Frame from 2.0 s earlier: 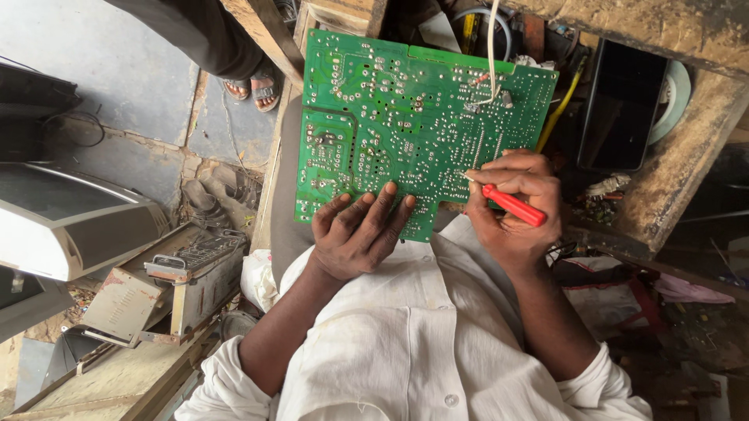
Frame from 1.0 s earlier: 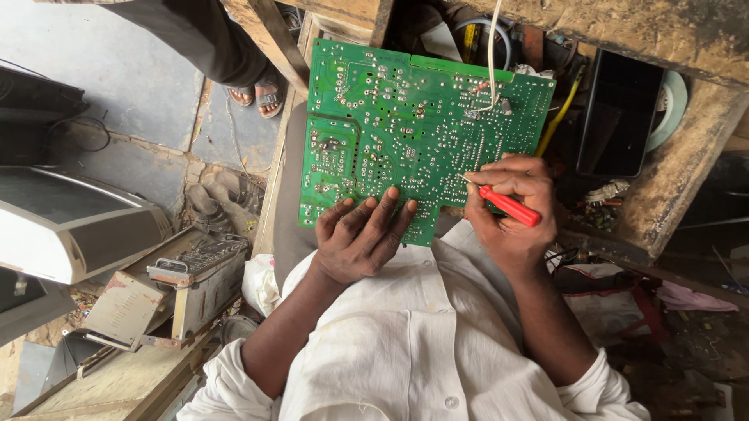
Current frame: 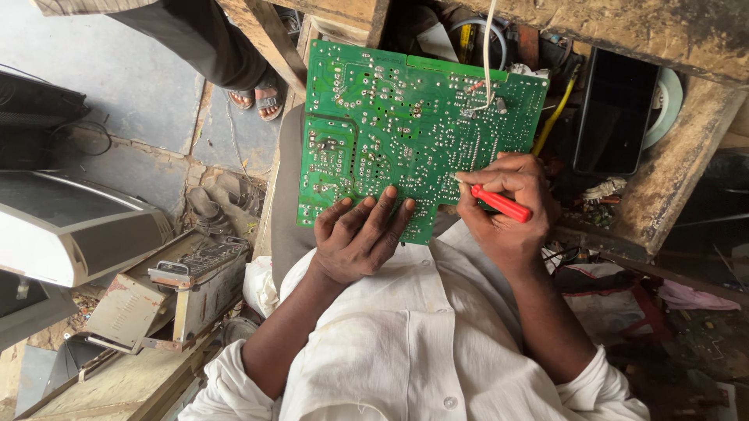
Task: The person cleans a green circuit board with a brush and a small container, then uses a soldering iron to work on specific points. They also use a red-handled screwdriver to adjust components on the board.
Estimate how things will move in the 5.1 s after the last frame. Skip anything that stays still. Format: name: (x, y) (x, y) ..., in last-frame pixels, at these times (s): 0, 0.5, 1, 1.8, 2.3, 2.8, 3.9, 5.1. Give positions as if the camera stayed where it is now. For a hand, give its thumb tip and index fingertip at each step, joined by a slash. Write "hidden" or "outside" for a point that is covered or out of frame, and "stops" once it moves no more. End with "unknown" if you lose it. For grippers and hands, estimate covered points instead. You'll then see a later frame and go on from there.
red-handled screwdriver: (493, 200) (493, 199) (494, 199) (494, 198) (493, 198) (493, 200) (491, 199) (477, 192)
right hand: (462, 183)/(489, 183) (462, 184)/(488, 182) (462, 184)/(489, 184) (462, 185)/(490, 185) (463, 184)/(490, 184) (462, 184)/(489, 184) (462, 181)/(484, 183) (446, 176)/(473, 176)

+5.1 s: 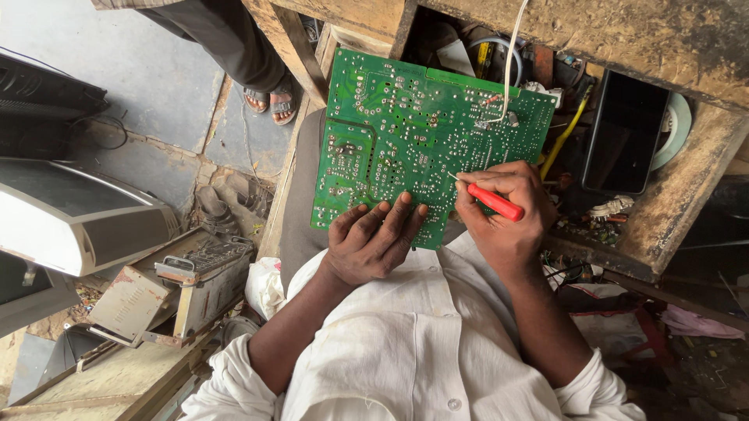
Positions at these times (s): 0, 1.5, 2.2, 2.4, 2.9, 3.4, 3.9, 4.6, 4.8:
red-handled screwdriver: (487, 198) (484, 200) (482, 201) (483, 199) (486, 199) (483, 200) (485, 200) (461, 189) (459, 192)
right hand: (457, 181)/(485, 181) (456, 181)/(482, 184) (455, 181)/(481, 185) (455, 181)/(480, 185) (455, 181)/(480, 185) (456, 181)/(481, 184) (456, 180)/(470, 172) (438, 175)/(448, 166) (437, 177)/(446, 171)

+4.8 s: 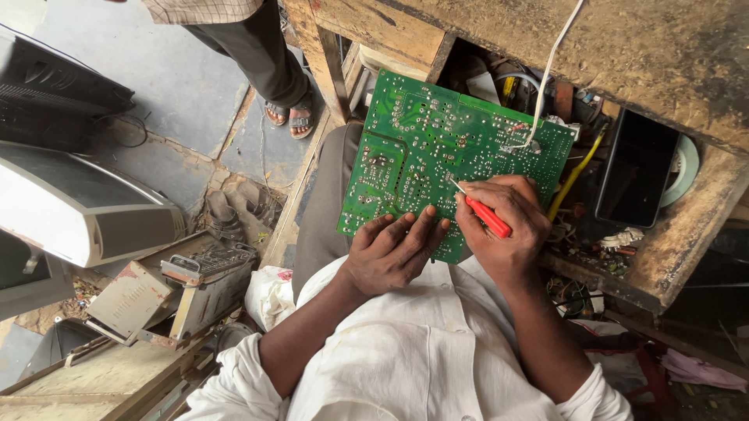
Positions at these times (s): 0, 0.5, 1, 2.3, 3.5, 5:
red-handled screwdriver: (481, 209) (480, 211) (485, 211) (481, 211) (482, 211) (628, 227)
right hand: (459, 194)/(470, 188) (457, 195)/(470, 189) (458, 195)/(470, 190) (459, 194)/(473, 190) (459, 194)/(471, 190) (607, 204)/(612, 193)

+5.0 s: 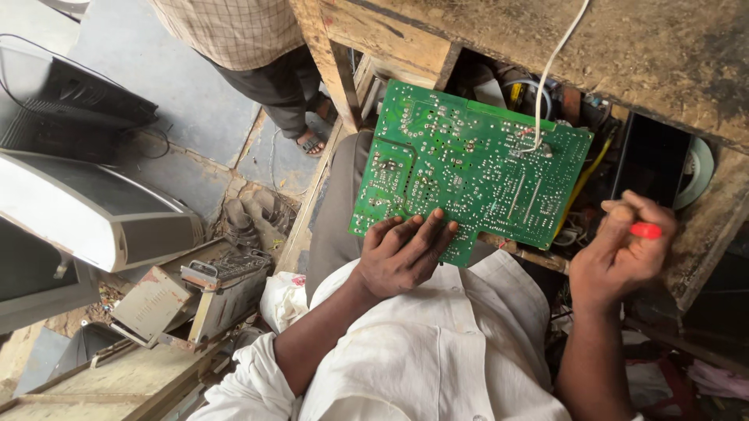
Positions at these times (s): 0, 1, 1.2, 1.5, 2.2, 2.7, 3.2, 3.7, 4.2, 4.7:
red-handled screwdriver: (641, 229) (604, 226) (610, 224) (624, 227) (729, 236) outside outside outside outside outside
small round yellow container: hidden hidden outside outside outside outside (728, 93) stops
left hand: (433, 235)/(453, 221) (430, 248)/(452, 220) (431, 252)/(452, 224) (429, 246)/(454, 220) (428, 250)/(451, 223) (428, 248)/(450, 222) (422, 249)/(448, 219) (416, 247)/(443, 219) (420, 247)/(446, 220) (431, 245)/(453, 220)
right hand: (618, 206)/(624, 195) (592, 211)/(619, 191) (606, 211)/(631, 195) (606, 220)/(643, 199) (718, 211)/outside outside outside outside outside (735, 96)/outside

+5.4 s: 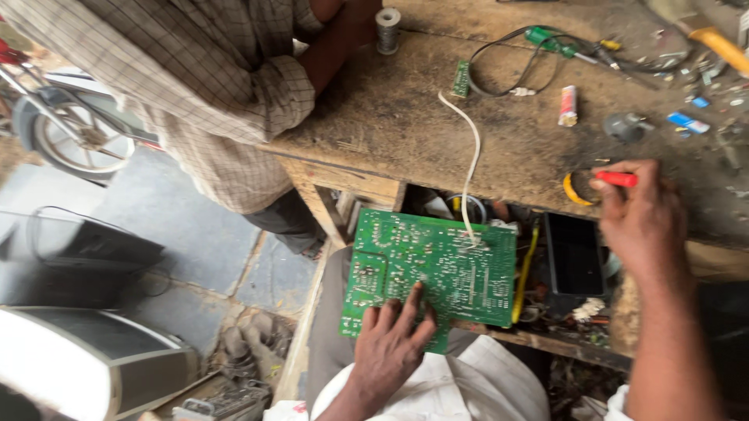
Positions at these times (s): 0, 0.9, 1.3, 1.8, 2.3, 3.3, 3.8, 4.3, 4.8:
red-handled screwdriver: (609, 177) (619, 280) (484, 329) (468, 324) (468, 325) (469, 325) (472, 329) (472, 330) (493, 328)
right hand: (598, 184)/(623, 179) (607, 283)/(637, 281) (480, 331)/(486, 320) (464, 329)/(469, 316) (464, 330)/(469, 316) (465, 331)/(465, 329) (466, 331)/(468, 320) (467, 332)/(469, 328) (487, 327)/(491, 321)

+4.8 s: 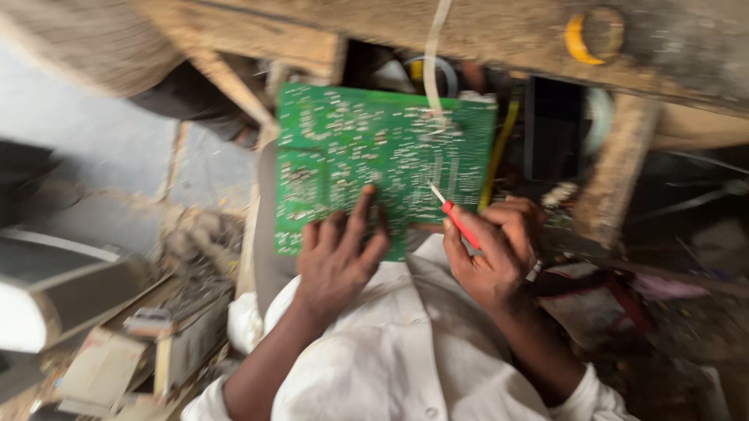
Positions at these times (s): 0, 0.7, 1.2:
red-handled screwdriver: (455, 216) (500, 207) (500, 207)
right hand: (450, 219)/(455, 213) (574, 186)/(599, 174) unknown

